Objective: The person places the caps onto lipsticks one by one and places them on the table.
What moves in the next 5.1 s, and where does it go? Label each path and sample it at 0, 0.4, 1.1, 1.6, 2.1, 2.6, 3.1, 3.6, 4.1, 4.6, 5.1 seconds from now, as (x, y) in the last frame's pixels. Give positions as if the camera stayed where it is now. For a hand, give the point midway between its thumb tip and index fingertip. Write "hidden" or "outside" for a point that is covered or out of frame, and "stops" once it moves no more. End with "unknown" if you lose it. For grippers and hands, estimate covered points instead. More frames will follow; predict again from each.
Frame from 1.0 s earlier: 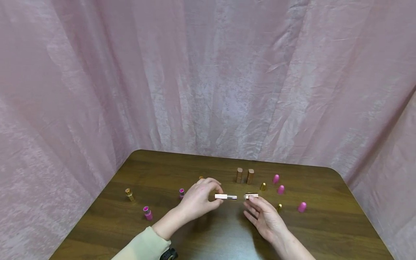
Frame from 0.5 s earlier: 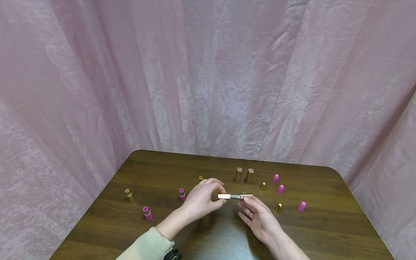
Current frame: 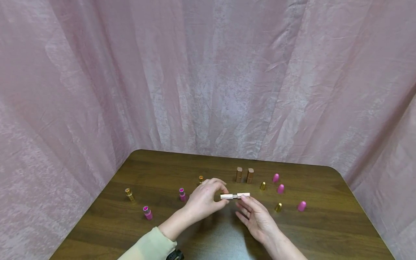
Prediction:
rose gold lipstick base: (228, 196) (229, 198) (228, 199) (229, 201) (229, 189) (227, 177) stops
rose gold lipstick cap: (244, 195) (242, 197) (239, 197) (239, 198) (233, 186) (228, 171) stops
left hand: (226, 198) (226, 199) (225, 199) (230, 200) (228, 191) (225, 176) (225, 177) (225, 178) (223, 166) (230, 186) (239, 229)
right hand: (240, 195) (237, 195) (237, 198) (236, 198) (243, 195) (268, 194) (275, 198) unknown

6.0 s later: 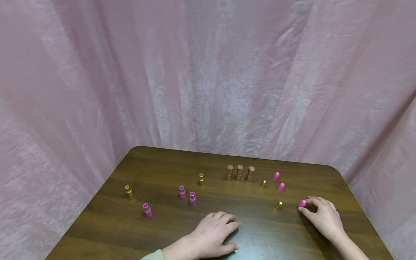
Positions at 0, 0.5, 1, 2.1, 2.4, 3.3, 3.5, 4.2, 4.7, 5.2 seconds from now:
pink lipstick base: (148, 211) (148, 211) (148, 211) (148, 211) (151, 208) (191, 201) (201, 200) (223, 200) (225, 199) (228, 201)
pink lipstick cap: (302, 204) (295, 198) (267, 199) (261, 202) (261, 202) (262, 203) (261, 202) (249, 201) (245, 201) (241, 203)
left hand: (237, 234) (226, 230) (180, 207) (148, 211) (151, 209) (190, 204) (200, 201) (221, 200) (224, 201) (228, 202)
right hand: (298, 205) (287, 200) (260, 200) (256, 202) (255, 203) (254, 202) (254, 202) (244, 200) (241, 201) (237, 202)

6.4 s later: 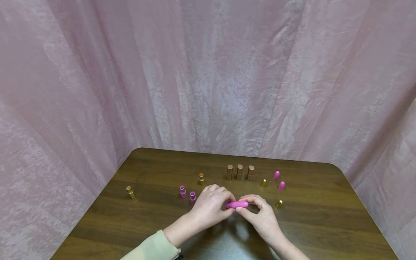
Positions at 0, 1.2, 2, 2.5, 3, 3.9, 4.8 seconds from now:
pink lipstick base: (231, 206) (219, 171) (221, 175) stops
pink lipstick cap: (241, 204) (218, 166) (221, 169) stops
left hand: (231, 206) (217, 172) (218, 176) (217, 162) (222, 182) (227, 234) (222, 236)
right hand: (236, 203) (248, 203) (251, 208) (265, 200) (285, 186) (279, 186) (278, 186)

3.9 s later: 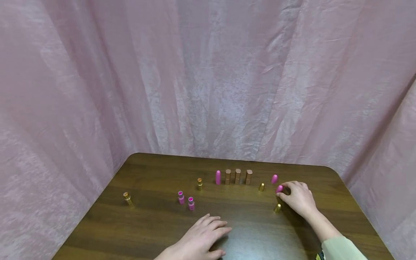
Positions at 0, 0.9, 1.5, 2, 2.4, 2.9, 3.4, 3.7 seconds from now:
pink lipstick cap: (280, 189) (280, 187) (281, 184) (266, 188) (259, 193) (258, 196) stops
left hand: (226, 238) (221, 240) (210, 228) (175, 200) (173, 199) (178, 199) (179, 199) (177, 195)
right hand: (277, 189) (276, 189) (275, 184) (261, 188) (256, 193) (253, 196) stops

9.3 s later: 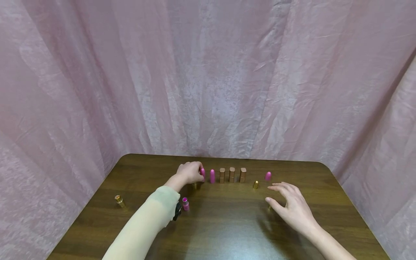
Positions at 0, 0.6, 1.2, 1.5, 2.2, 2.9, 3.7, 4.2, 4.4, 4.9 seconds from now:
gold lipstick cap: (255, 185) (255, 185) (255, 185) (255, 185) (255, 185) (255, 185) (260, 179) (266, 179) (265, 181) (262, 183)
left hand: (200, 176) (201, 177) (192, 165) (188, 175) (191, 216) (193, 240) (185, 219) (173, 186) (176, 184) (190, 184)
right hand: (265, 193) (269, 193) (278, 187) (280, 187) (269, 188) (254, 185) (257, 177) (264, 178) (264, 179) (261, 181)

